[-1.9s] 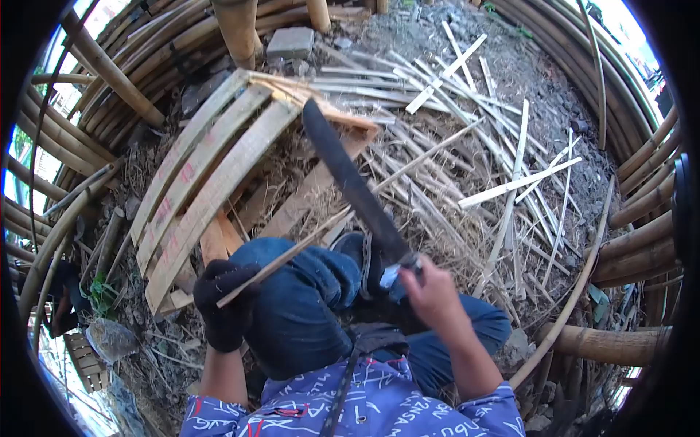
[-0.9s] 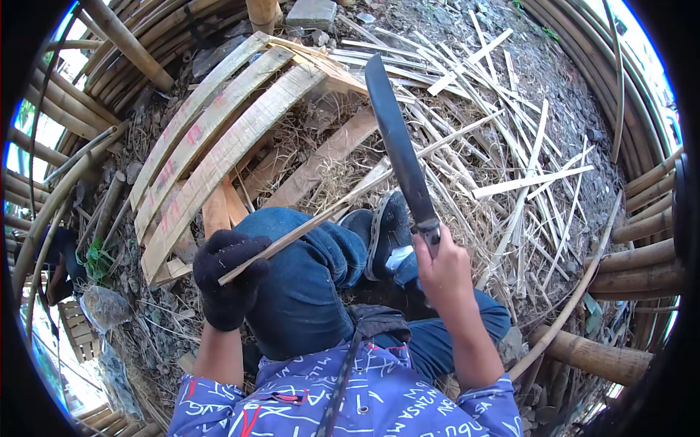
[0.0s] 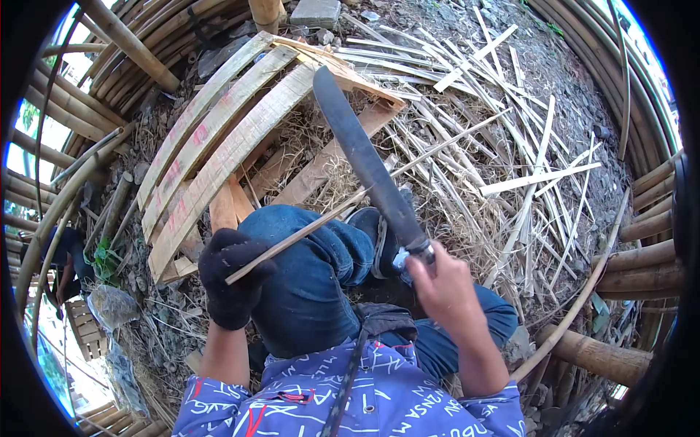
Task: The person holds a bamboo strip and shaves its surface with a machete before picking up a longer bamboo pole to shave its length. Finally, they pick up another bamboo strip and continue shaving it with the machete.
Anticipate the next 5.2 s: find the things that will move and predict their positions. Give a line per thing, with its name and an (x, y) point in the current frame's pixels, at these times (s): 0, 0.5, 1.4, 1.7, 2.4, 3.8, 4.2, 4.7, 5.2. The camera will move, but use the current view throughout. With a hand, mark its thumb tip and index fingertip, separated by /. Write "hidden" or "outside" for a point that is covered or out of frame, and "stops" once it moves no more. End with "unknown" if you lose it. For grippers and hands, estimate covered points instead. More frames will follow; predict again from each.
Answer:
machete: (376, 178) (374, 179) (391, 177) (394, 174) (480, 246) (548, 344) (563, 357) (566, 276) (554, 289)
long bamboo strip: (366, 190) (364, 191) (366, 192) (367, 192) (348, 180) (321, 294) (235, 228) (138, 281) (33, 224)
left hand: (281, 258)/(264, 247) (282, 258)/(263, 247) (279, 256)/(265, 246) (279, 253)/(262, 244) (180, 202)/(196, 219) (148, 303)/(165, 305) (125, 300)/(141, 291) (56, 335)/(67, 313) unknown
right hand: (409, 257)/(420, 244) (411, 252)/(419, 243) (409, 255)/(419, 246) (411, 247)/(419, 241) (468, 299)/(461, 293) (478, 387)/(493, 371) (483, 400)/(501, 383) (492, 356)/(512, 337) (493, 348)/(508, 330)

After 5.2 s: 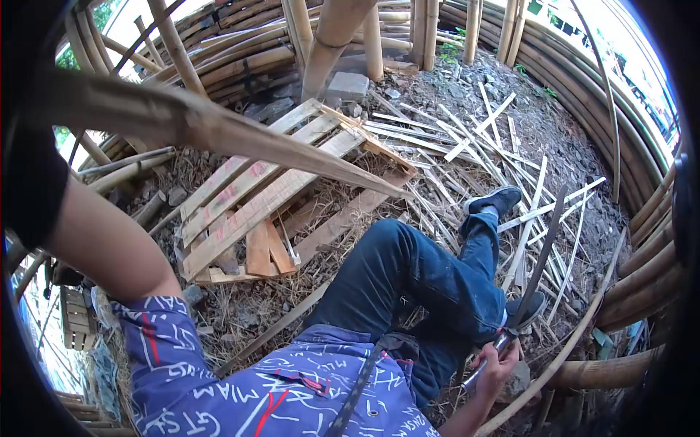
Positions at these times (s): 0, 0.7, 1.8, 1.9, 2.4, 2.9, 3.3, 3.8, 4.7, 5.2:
machete: (534, 286) (519, 291) (513, 298) (511, 298) (512, 298) (517, 319) (501, 331) (500, 357) (473, 236) (430, 219)
long bamboo strip: (235, 133) (147, 175) (298, 90) (298, 89) (396, 108) (437, 290) (423, 292) (437, 282) (423, 255) (416, 240)
right hand: (489, 342)/(501, 327) (483, 342)/(491, 330) (480, 347)/(488, 333) (480, 348)/(488, 333) (480, 348)/(487, 334) (484, 358)/(492, 347) (473, 363)/(480, 353) (501, 350)/(509, 341) (472, 305)/(490, 291) (450, 273)/(460, 256)

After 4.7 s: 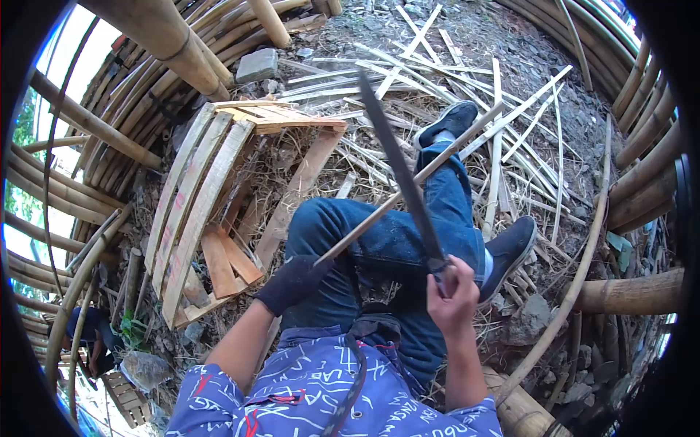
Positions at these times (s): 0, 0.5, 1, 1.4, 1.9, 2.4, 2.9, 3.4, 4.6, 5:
machete: (409, 190) (351, 186) (331, 182) (329, 187) (349, 177) (411, 144) (335, 185) (343, 190) (354, 185) (397, 158)
long bamboo strip: (361, 228) (349, 212) (346, 208) (348, 209) (351, 205) (355, 195) (355, 207) stops
left hand: (323, 267)/(323, 268) (319, 247)/(325, 238) (317, 240)/(316, 242) (317, 242)/(322, 235) (318, 243)/(323, 236) (315, 244)/(317, 239) (319, 245)/(321, 243) stops
right hand: (434, 275)/(452, 254) (398, 241)/(403, 217) (358, 232)/(381, 218) (369, 226)/(394, 222) (381, 219)/(407, 218) (428, 197)/(447, 208) (385, 223)/(411, 219) (396, 225)/(422, 219) (401, 223)/(425, 218) (420, 209)/(441, 212)

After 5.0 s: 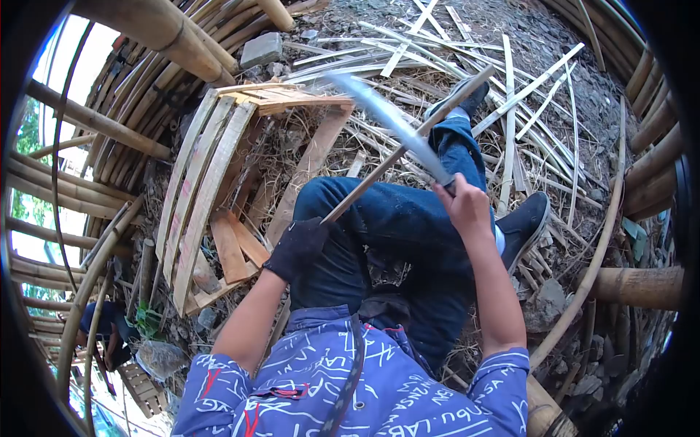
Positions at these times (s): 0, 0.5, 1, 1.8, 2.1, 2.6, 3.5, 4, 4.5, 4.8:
machete: (405, 133) (401, 131) (385, 143) (440, 122) (402, 147) (391, 160) (308, 143) (359, 142) (423, 126) (402, 159)
long bamboo strip: (361, 189) (361, 186) (360, 185) (367, 187) (358, 184) (314, 234) (323, 200) (321, 206) (317, 193) (318, 194)
left hand: (326, 230)/(329, 224) (325, 227)/(328, 223) (327, 228)/(329, 225) (327, 225)/(325, 228) (328, 227)/(326, 223) (310, 253)/(296, 246) (317, 222)/(313, 225) (316, 229)/(311, 223) (305, 228)/(308, 233) (305, 243)/(305, 232)
right hand: (430, 186)/(453, 189) (432, 188)/(455, 191) (419, 197)/(441, 196) (453, 176)/(471, 183) (437, 193)/(460, 196) (431, 200)/(454, 199) (347, 209)/(367, 216) (356, 210)/(372, 215) (426, 204)/(433, 204) (389, 243)/(396, 245)

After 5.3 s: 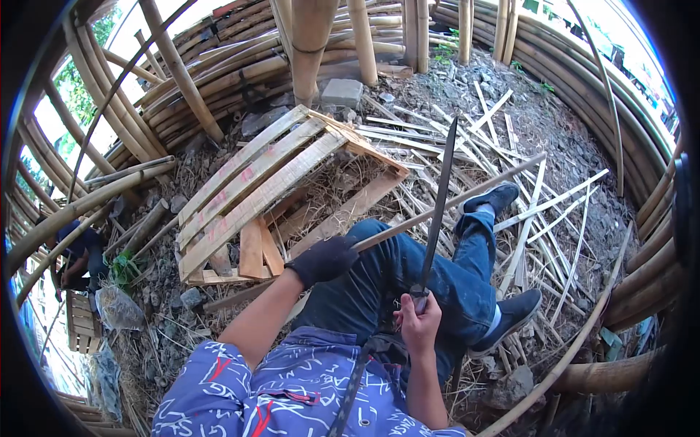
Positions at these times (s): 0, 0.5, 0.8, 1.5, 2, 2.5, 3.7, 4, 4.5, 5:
machete: (436, 221) (396, 205) (376, 199) (415, 231) (372, 223) (466, 218) (421, 212) (418, 215) (406, 217) (382, 196)
long bamboo strip: (377, 238) (380, 244) (390, 251) (387, 276) (382, 255) (384, 239) (375, 228) (377, 231) (394, 238) (387, 237)
left hand: (357, 257)/(352, 252) (366, 262)/(355, 261) (357, 270)/(355, 265) (363, 294)/(355, 290) (363, 267)/(362, 257) (371, 248)/(361, 245) (360, 243)/(351, 242) (365, 242)/(358, 241) (383, 246)/(376, 242) (373, 245)/(372, 240)
right hand: (403, 292)/(407, 298) (395, 272)/(403, 276) (401, 275)/(417, 272) (419, 303)/(436, 307) (404, 283)/(423, 283) (465, 263)/(473, 275) (413, 271)/(421, 278) (412, 273)/(422, 284) (409, 272)/(417, 276) (399, 245)/(407, 254)

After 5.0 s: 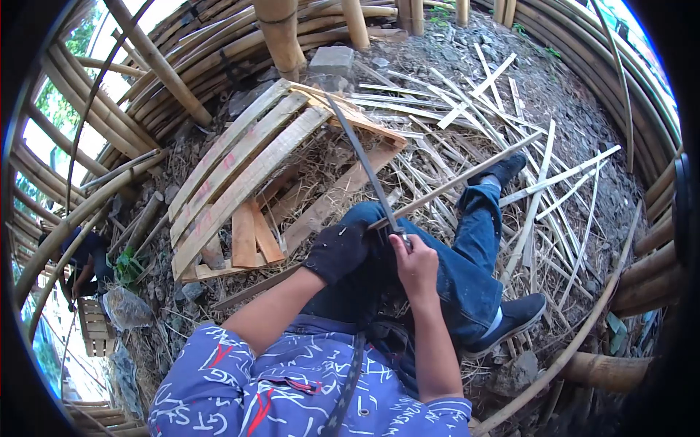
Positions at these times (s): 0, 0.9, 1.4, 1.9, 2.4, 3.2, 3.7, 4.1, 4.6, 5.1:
machete: (372, 177) (442, 193) (443, 194) (431, 194) (417, 196) (410, 219) (411, 215) (415, 221) (417, 222) (418, 207)
right hand: (393, 233)/(403, 241) (455, 247)/(468, 258) (452, 250)/(466, 258) (422, 254)/(425, 271) (406, 263)/(419, 272) (399, 278)/(409, 289) (399, 278)/(407, 288) (400, 281)/(399, 296) (401, 285)/(402, 298) (402, 289)/(403, 297)

